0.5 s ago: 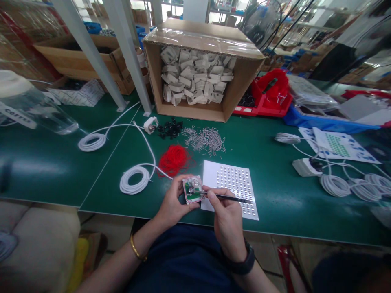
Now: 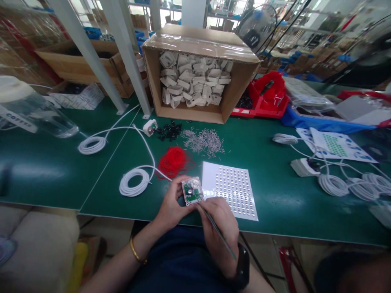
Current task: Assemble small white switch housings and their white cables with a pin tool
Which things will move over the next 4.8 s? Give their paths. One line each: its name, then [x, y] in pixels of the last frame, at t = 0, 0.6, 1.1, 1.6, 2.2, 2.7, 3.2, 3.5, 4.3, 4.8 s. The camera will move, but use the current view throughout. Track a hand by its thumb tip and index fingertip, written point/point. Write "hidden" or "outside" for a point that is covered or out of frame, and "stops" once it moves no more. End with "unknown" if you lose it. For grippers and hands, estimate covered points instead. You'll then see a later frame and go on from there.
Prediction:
white switch housing with coiled cable: [192, 190] [196, 194] [196, 194] [197, 194] [198, 192] [190, 194] [181, 198] [182, 197] [189, 197] [188, 188]
white housing cover: hidden hidden hidden [222, 129] [211, 187] [198, 191] [187, 189] [188, 189] [200, 197] [217, 187]
black tweezer-like pin tool: [215, 226] [265, 160] hidden hidden hidden hidden [202, 186] [202, 187] [200, 195] [241, 198]
left hand: [199, 206]/[189, 181] [195, 205]/[197, 190] unknown
right hand: [202, 209]/[198, 206] [267, 155]/[255, 153] [206, 90]/[209, 92] [226, 121]/[213, 123] [210, 183]/[204, 176] [196, 194]/[195, 173] [183, 197]/[187, 191] [185, 195]/[188, 192] [198, 206]/[194, 184] [256, 188]/[233, 200]

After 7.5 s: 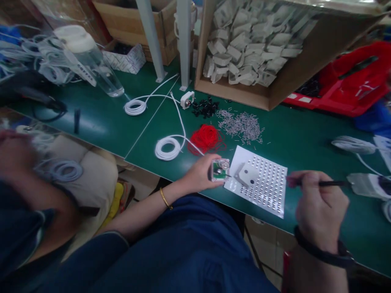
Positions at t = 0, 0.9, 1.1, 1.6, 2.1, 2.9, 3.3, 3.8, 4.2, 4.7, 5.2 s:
white housing cover: [247, 175] [241, 173] [243, 173] [228, 173] [222, 169] [222, 169] [221, 173] stops
black tweezer-like pin tool: hidden [242, 159] [243, 158] [229, 157] [235, 155] [240, 172] [233, 164] [268, 132] [280, 143] [250, 153] [241, 157]
left hand: [223, 185]/[221, 159] [226, 185]/[222, 161] [226, 185]/[223, 161] [227, 186]/[224, 162] [223, 182]/[218, 156] [221, 161]/[222, 159] [211, 173]/[221, 171] [235, 130]/[235, 129] [237, 131]/[234, 129] [234, 112]/[234, 114] [203, 150]/[197, 157]

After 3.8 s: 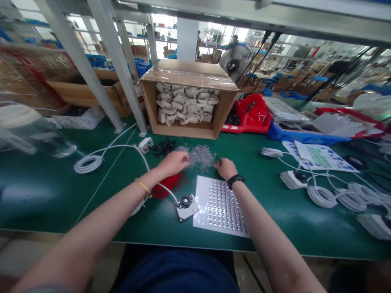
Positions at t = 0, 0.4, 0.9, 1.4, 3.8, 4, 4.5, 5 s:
black tweezer-like pin tool: [217, 159] [224, 167] [203, 184] [198, 190] [205, 216] [203, 217] [210, 208] [198, 210]
left hand: [188, 166]/[188, 165] [193, 164]/[191, 162] [180, 152]/[182, 154] [158, 196]/[156, 204] [187, 238]/[196, 234] [179, 232]/[186, 230] [179, 228]/[181, 227] [181, 219]/[178, 225]
right hand: [215, 166]/[217, 167] [216, 173]/[215, 174] [196, 192]/[196, 191] [193, 194]/[189, 196] [191, 229]/[191, 227] [194, 231]/[194, 230] [201, 211]/[199, 211] [201, 215]/[199, 216]

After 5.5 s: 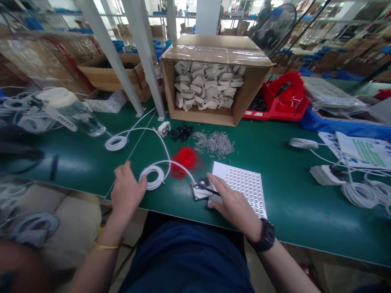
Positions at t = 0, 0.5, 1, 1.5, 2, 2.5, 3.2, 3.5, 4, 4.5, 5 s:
white switch housing with coiled cable: [203, 190] [192, 185] [288, 176] [313, 180] [327, 178] stops
white switch housing with coiled cable: [164, 129] [164, 129] [164, 129] [164, 129] [164, 129] [84, 129] [179, 185] [187, 194] [189, 197] stops
white housing cover: [202, 195] [192, 191] [283, 175] [306, 180] hidden hidden hidden hidden hidden hidden hidden
black tweezer-like pin tool: [210, 190] [196, 181] [310, 184] [327, 181] [315, 190] [298, 204] [195, 182] [200, 197] [199, 173] [199, 156] [238, 148]
left hand: [147, 176]/[134, 165] [76, 169]/[63, 167] [348, 26]/[289, 28] [200, 139]/[198, 124] [168, 132]/[162, 134] [79, 130]/[82, 145] [174, 188]/[175, 181] [189, 204]/[184, 182] [191, 206]/[189, 182] [191, 207]/[191, 183] [192, 207]/[188, 184]
right hand: [214, 202]/[208, 176] [197, 192]/[190, 175] [280, 185]/[300, 166] [301, 179]/[318, 176] unknown

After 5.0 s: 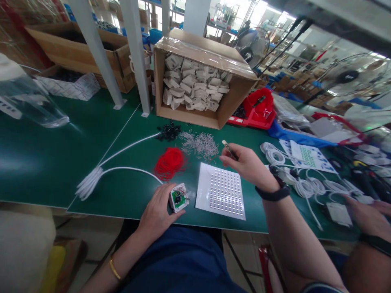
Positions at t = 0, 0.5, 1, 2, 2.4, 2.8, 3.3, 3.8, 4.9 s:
white switch housing with coiled cable: [179, 198] [182, 197] [186, 190] [179, 192] [180, 193] [180, 189] [180, 191] [179, 196] [184, 203]
black tweezer-like pin tool: [230, 151] [239, 151] [230, 151] [188, 180] [193, 173] [191, 196] [194, 178] [190, 176] [186, 176]
thin red sealing ring: hidden hidden hidden [180, 182] [186, 184] [184, 197] [186, 189] [185, 188] [184, 192]
left hand: [180, 209]/[177, 186] [181, 207]/[175, 186] [187, 202]/[176, 175] [186, 207]/[178, 179] [185, 210]/[179, 184] [188, 203]/[181, 178] [187, 209]/[180, 180] [185, 214]/[175, 180] [183, 220]/[181, 195]
right hand: [219, 157]/[223, 161] [231, 158]/[234, 158] [232, 156]/[232, 159] [185, 186]/[184, 187] [188, 179]/[188, 182] [188, 201]/[186, 205] [188, 183]/[188, 186] [185, 184]/[186, 186] [183, 187]/[189, 188]

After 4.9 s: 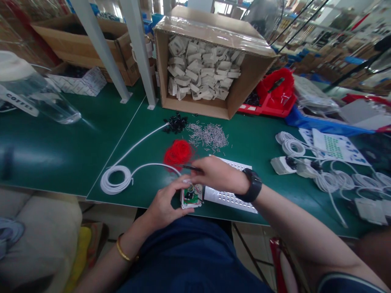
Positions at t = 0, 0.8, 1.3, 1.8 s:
black tweezer-like pin tool: [193, 168] [201, 174] [204, 180] [200, 184]
left hand: [191, 211]/[188, 187] [189, 215]/[184, 189] [192, 211]/[187, 189] [183, 184]/[187, 178]
right hand: [191, 180]/[197, 180] [195, 180]/[197, 183] [200, 184]/[201, 194] [196, 188]/[191, 187]

